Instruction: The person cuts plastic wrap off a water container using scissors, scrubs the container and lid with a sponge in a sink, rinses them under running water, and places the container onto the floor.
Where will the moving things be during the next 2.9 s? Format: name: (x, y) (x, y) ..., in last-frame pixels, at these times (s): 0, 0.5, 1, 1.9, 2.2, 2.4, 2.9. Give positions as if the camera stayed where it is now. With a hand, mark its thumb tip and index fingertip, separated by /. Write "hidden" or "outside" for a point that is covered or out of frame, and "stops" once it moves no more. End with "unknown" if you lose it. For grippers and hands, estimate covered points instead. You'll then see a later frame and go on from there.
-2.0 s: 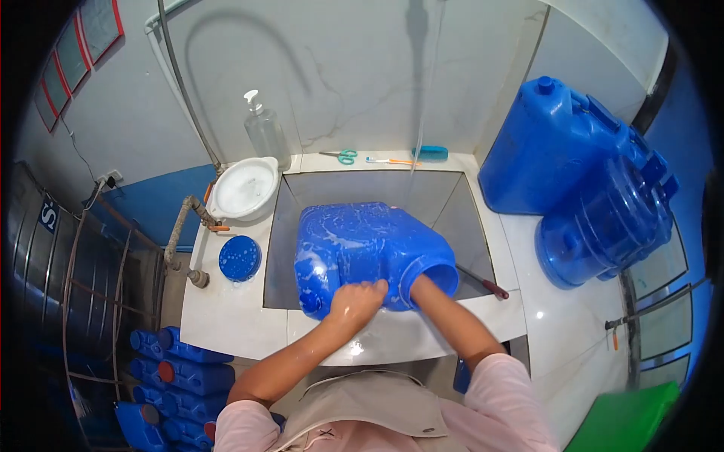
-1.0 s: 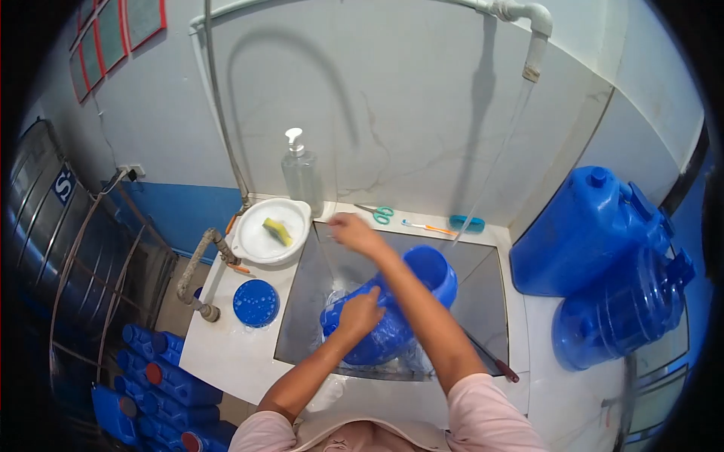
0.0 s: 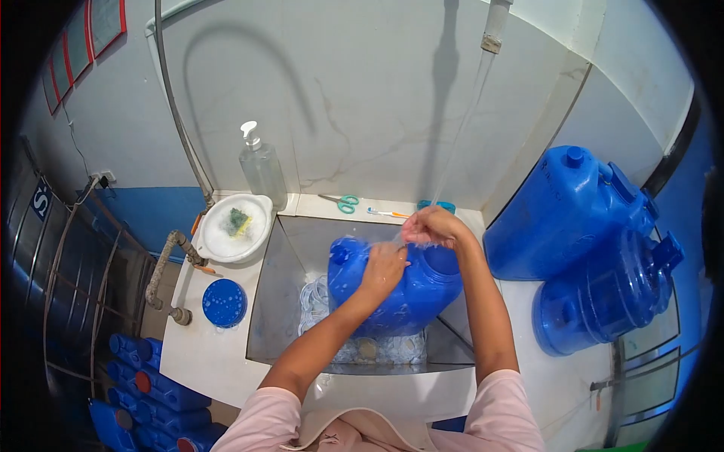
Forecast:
blue plastic water jerrycan: (393, 288) (397, 282) (374, 283) (398, 282) (359, 289) (347, 301) (344, 308)
green-handled scissors: (342, 202) (342, 202) (342, 202) (342, 202) (342, 202) (342, 201) (351, 216)
left hand: (407, 263)/(399, 252) (422, 256)/(429, 240) (374, 262)/(361, 251) (415, 257)/(408, 243) (349, 281)/(341, 270) (318, 304)/(310, 298) (311, 312)/(303, 308)
right hand: (417, 223)/(407, 226) (419, 217)/(410, 220) (419, 218)/(415, 226) (419, 211)/(414, 216) (402, 212)/(396, 217) (351, 209)/(352, 210) (359, 221)/(366, 223)

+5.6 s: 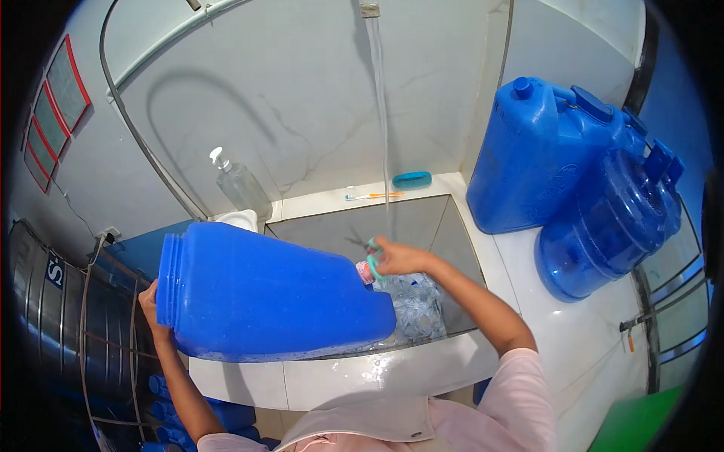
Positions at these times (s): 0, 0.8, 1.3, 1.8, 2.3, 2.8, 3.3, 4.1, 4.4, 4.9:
blue plastic water jerrycan: hidden (244, 289) (251, 292) (348, 277) (361, 269) (373, 261) (382, 255) (360, 263) (351, 276) (374, 261)
green-handled scissors: (371, 254) (329, 211) (324, 200) stops
right hand: (373, 263)/(381, 259) (334, 218)/(346, 215) (358, 207)/(355, 209) (378, 194)/(375, 201) (380, 187)/(375, 194) (381, 188)/(379, 196) (382, 183)/(375, 190) (382, 187)/(380, 194) (388, 196)/(388, 204) (375, 188)/(371, 193)

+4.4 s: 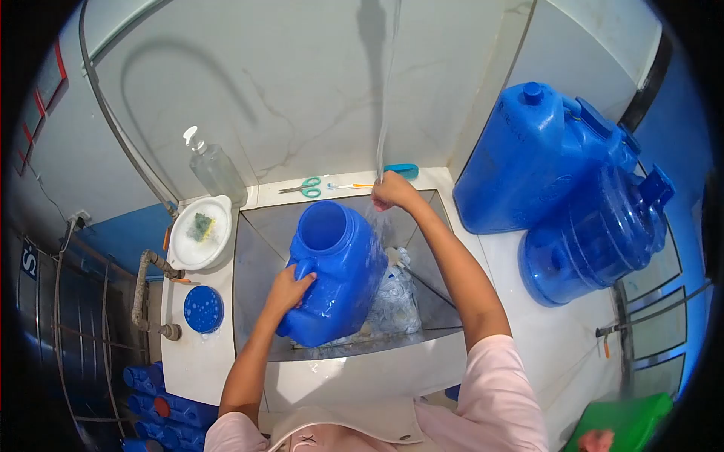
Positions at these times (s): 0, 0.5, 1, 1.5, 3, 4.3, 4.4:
blue plastic water jerrycan: (333, 275) (358, 260) (351, 270) (308, 237) (262, 224) (297, 260) (319, 260)
left hand: (315, 273)/(308, 275) (359, 225)/(351, 216) (351, 245)/(351, 257) (248, 283)/(262, 286) (178, 299)/(197, 291) (141, 288)/(150, 260) (159, 277)/(158, 232)
right hand: (376, 189)/(376, 198) (365, 181)/(360, 187) (357, 246)/(363, 210) (322, 162)/(339, 127) (345, 120)/(364, 123) (397, 224)/(390, 213) (393, 247)/(387, 235)

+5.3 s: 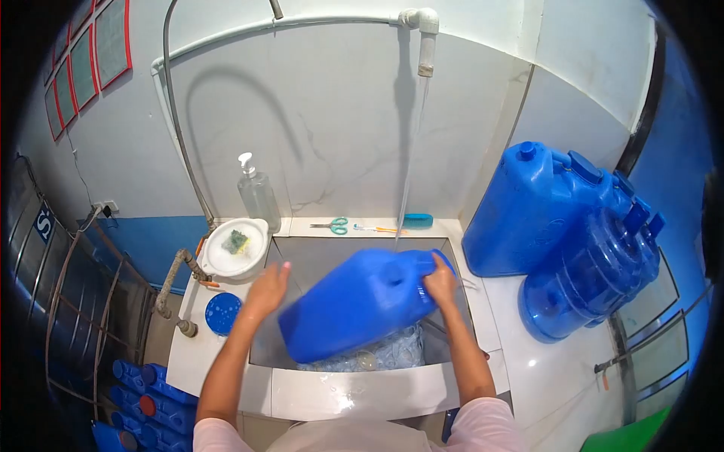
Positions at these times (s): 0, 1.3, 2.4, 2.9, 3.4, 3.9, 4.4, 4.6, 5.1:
blue plastic water jerrycan: (362, 303) (379, 288) (325, 307) (304, 308) (328, 293) (375, 295) (382, 292) (362, 295) (343, 289)
left hand: (287, 265)/(276, 262) (389, 256)/(386, 243) (300, 314)/(296, 309) (259, 298)/(250, 306) (286, 296)/(279, 287) (378, 267)/(366, 263) (390, 267)/(377, 259) (378, 268)/(362, 272) (278, 309)/(285, 311)
right hand: (423, 268)/(433, 255) (391, 222)/(384, 225) (396, 257)/(392, 256) (379, 260)/(382, 253) (387, 236)/(384, 241) (394, 221)/(390, 224) (390, 215)/(387, 219) (385, 259)/(383, 245) (346, 248)/(357, 220)

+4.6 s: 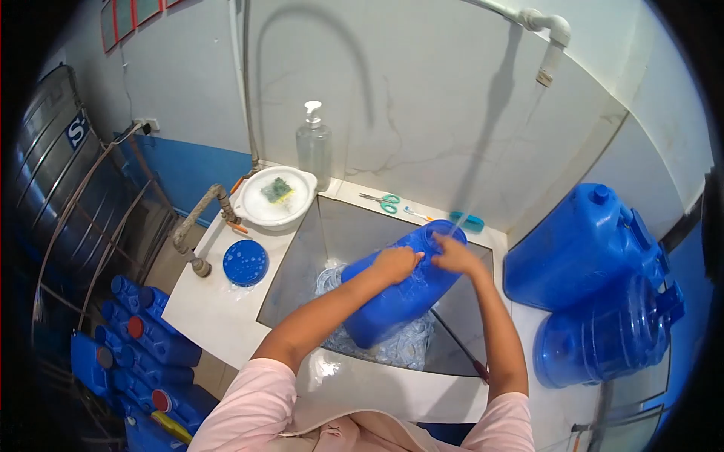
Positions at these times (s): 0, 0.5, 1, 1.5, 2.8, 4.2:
blue plastic water jerrycan: (398, 285) (387, 274) (368, 246) (344, 235) (460, 248) (451, 256)
left hand: (424, 262)/(405, 261) (305, 273)/(310, 276) (265, 274)/(289, 277) (225, 265)/(243, 268) (222, 206)/(224, 205) (233, 210)/(216, 197)
right hand: (434, 255)/(435, 239) (402, 233)/(422, 207) (457, 177)/(470, 168) (459, 170)/(473, 173) (418, 293)/(418, 289) (416, 294)/(418, 291)

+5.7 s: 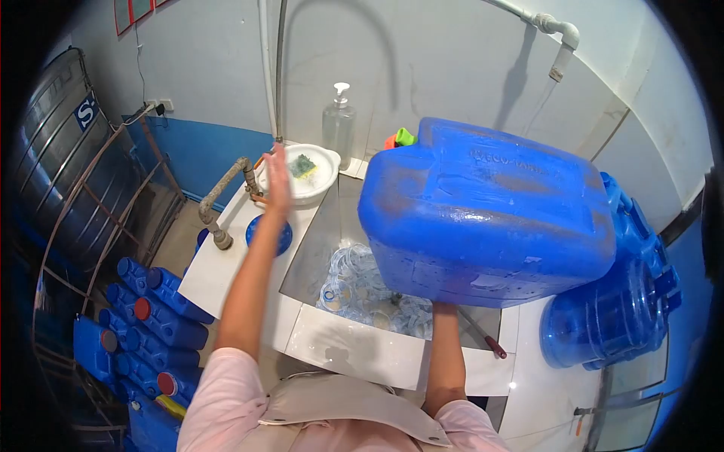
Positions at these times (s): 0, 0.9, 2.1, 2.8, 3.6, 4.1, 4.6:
blue plastic water jerrycan: (484, 215) (413, 279) (442, 305) (442, 305) (392, 284) (383, 283) (382, 280)
round blue lid: (271, 235) (270, 237) (441, 241) (469, 209) (456, 206) (447, 234) (448, 219)
left hand: (276, 159)/(280, 148) (289, 245)/(271, 209) (458, 218)/(458, 223) (459, 236)/(461, 230) (377, 284)/(374, 272) (361, 277)/(358, 265) (364, 275)/(362, 263)
right hand: (437, 264)/(439, 261) (481, 272)/(494, 265) (468, 200)/(463, 205) (467, 233)/(462, 223) (455, 222)/(453, 217) (442, 254)/(438, 243) (449, 245)/(444, 234)

